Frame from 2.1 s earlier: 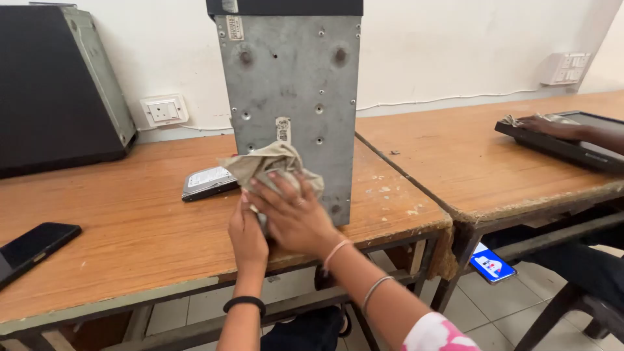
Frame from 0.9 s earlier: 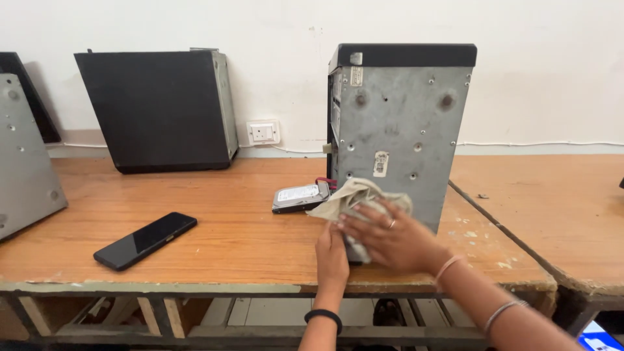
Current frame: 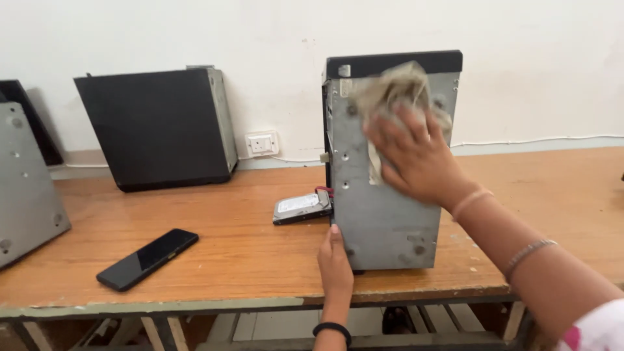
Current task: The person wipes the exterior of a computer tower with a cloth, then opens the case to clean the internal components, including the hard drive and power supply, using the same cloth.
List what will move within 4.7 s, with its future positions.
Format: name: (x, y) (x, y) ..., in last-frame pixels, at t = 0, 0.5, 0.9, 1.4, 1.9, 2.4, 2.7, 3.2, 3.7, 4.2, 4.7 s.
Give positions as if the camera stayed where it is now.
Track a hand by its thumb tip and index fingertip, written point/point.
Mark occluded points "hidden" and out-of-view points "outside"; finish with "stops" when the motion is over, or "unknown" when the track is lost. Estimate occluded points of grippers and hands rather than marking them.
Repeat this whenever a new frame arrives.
beige cleaning cloth: (402, 105) (368, 224) (392, 248) (383, 208) (408, 223) (394, 106) (406, 227) (400, 124) (378, 136) (414, 233) (393, 99)
left hand: (334, 227)/(346, 235) (334, 233)/(346, 223) (376, 241)/(367, 207) (394, 187)/(413, 178) (430, 235)/(446, 194) (406, 101)/(428, 71) (421, 250)/(439, 223) (421, 123)/(417, 111) (381, 146)/(400, 123) (416, 260)/(439, 223) (402, 97)/(413, 57)
right hand: (378, 175)/(359, 139) (362, 260)/(349, 228) (410, 274)/(410, 230) (437, 235)/(424, 228) (435, 239)/(427, 232) (429, 235)/(421, 233) (432, 238)/(428, 228) (433, 235)/(426, 233) (434, 237)/(427, 228) (432, 242)/(426, 233) (435, 238)/(424, 233)

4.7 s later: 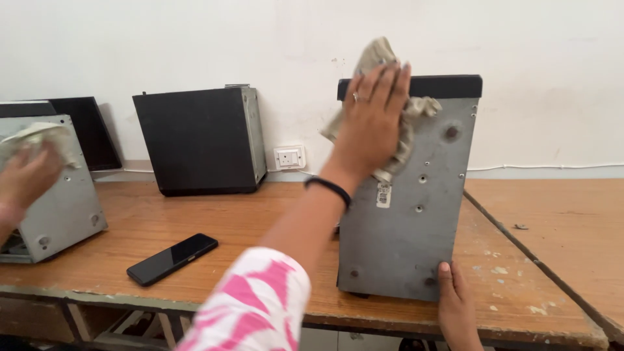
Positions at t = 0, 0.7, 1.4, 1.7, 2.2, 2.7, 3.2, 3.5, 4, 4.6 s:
beige cleaning cloth: (386, 112) (394, 133) (416, 178) (417, 137) (413, 183) (385, 263) (373, 106) (432, 262) (371, 130) (392, 232)
left hand: (396, 109)/(406, 67) (405, 141)/(428, 113) (417, 171)/(448, 147) (428, 148)/(443, 103) (418, 187)/(447, 163) (392, 271)/(413, 245) (386, 130)/(401, 80) (430, 283)/(458, 254) (383, 138)/(396, 85) (386, 235)/(421, 211)
right hand: (444, 265)/(435, 259) (446, 266)/(440, 258) (458, 265)/(442, 257) (463, 269)/(452, 257) (464, 270)/(446, 262) (459, 273)/(455, 263) (455, 276)/(456, 265) (456, 274)/(456, 263) (452, 271)/(453, 262) (452, 271)/(452, 258)

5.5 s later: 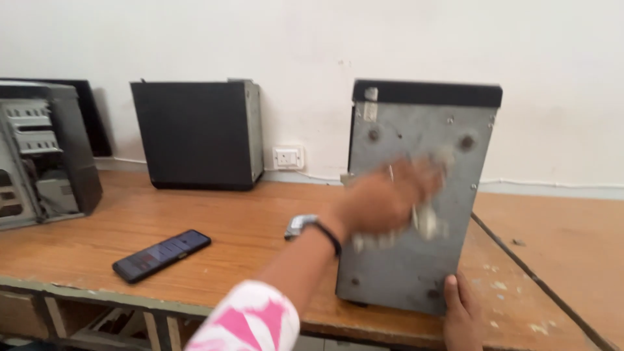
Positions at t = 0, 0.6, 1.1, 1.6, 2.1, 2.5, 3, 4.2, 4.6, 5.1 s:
beige cleaning cloth: (409, 200) (408, 284) (414, 155) (373, 229) (413, 261) (391, 208) (415, 271) (410, 201) (398, 201) (420, 205)
left hand: (413, 193)/(444, 172) (409, 293)/(437, 277) (425, 156)/(434, 110) (377, 227)/(403, 200) (418, 264)/(445, 231) (391, 194)/(422, 167) (414, 281)/(447, 253) (416, 210)/(432, 164) (405, 201)/(432, 162) (429, 213)/(452, 169)
right hand: (452, 274)/(448, 266) (451, 278)/(444, 266) (446, 278)/(445, 267) (448, 276)/(443, 265) (453, 280)/(447, 267) (452, 276)/(445, 262) (450, 282)/(446, 269) (448, 284)/(446, 269) (440, 280)/(444, 266) (446, 280)/(446, 270)

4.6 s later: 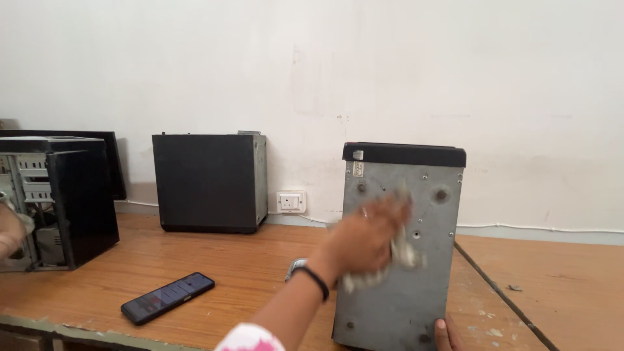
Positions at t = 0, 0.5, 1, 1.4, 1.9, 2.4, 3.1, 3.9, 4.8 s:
beige cleaning cloth: (385, 242) (405, 245) (376, 153) (407, 248) (407, 192) (405, 284) (411, 262) (409, 226) (406, 236)
left hand: (391, 242)/(413, 207) (414, 253)/(431, 213) (384, 148)/(382, 108) (411, 255)/(426, 222) (422, 207)/(441, 170) (413, 295)/(427, 258) (413, 266)/(430, 234) (362, 323)/(357, 304) (364, 329)/(355, 310)
right hand: (439, 321)/(442, 307) (444, 321)/(444, 310) (436, 318)/(439, 309) (442, 321)/(442, 312) (438, 315)/(443, 308) (445, 316)/(441, 304) (437, 322)/(455, 306) (407, 261)/(403, 221) (386, 266)/(378, 227)

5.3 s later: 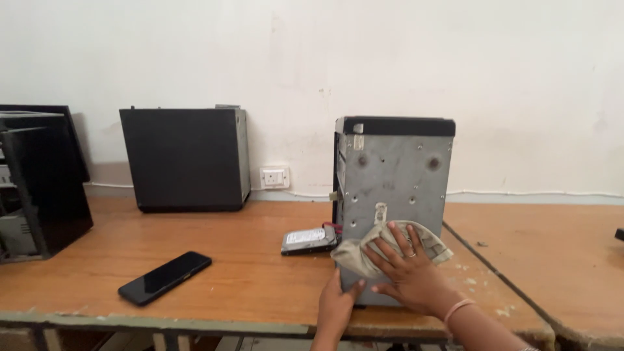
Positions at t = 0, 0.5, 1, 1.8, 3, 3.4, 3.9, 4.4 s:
beige cleaning cloth: (390, 248) (419, 147) (388, 266) (391, 273) (405, 145) (368, 263) (431, 105) (387, 126)
left hand: (361, 280)/(353, 267) (360, 281)/(350, 269) (357, 293)/(351, 274) (356, 298)/(351, 274) (361, 302)/(350, 276) (359, 302)/(351, 275) (362, 305)/(350, 277) (364, 304)/(354, 278)
right hand: (371, 283)/(365, 242) (384, 177)/(397, 129) (381, 304)/(364, 263) (385, 314)/(367, 275) (366, 173)/(370, 130) (356, 294)/(344, 257) (395, 116)/(411, 93) (363, 150)/(376, 116)

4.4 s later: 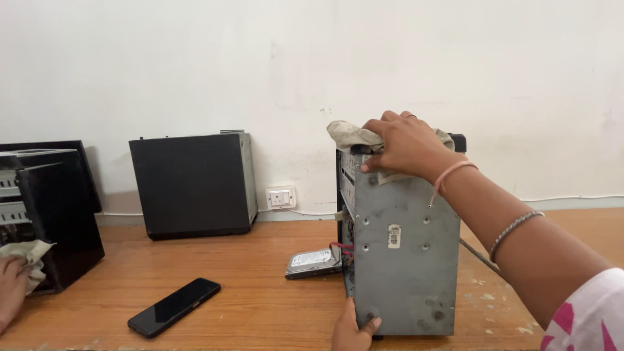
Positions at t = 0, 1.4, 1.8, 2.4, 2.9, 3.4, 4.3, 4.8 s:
beige cleaning cloth: (380, 141) (370, 271) (410, 157) (418, 139) (371, 294) (421, 194) (389, 281) (423, 211)
left hand: (376, 320)/(364, 293) (371, 312)/(359, 288) (372, 307)/(361, 296) (371, 308)/(358, 290) (370, 304)/(356, 289) stops
right hand: (359, 166)/(370, 132) (372, 281)/(345, 267) (377, 182)/(380, 144) (393, 160)/(387, 124) (373, 323)/(349, 300) (393, 218)/(399, 189) (372, 304)/(366, 276) (396, 234)/(397, 202)

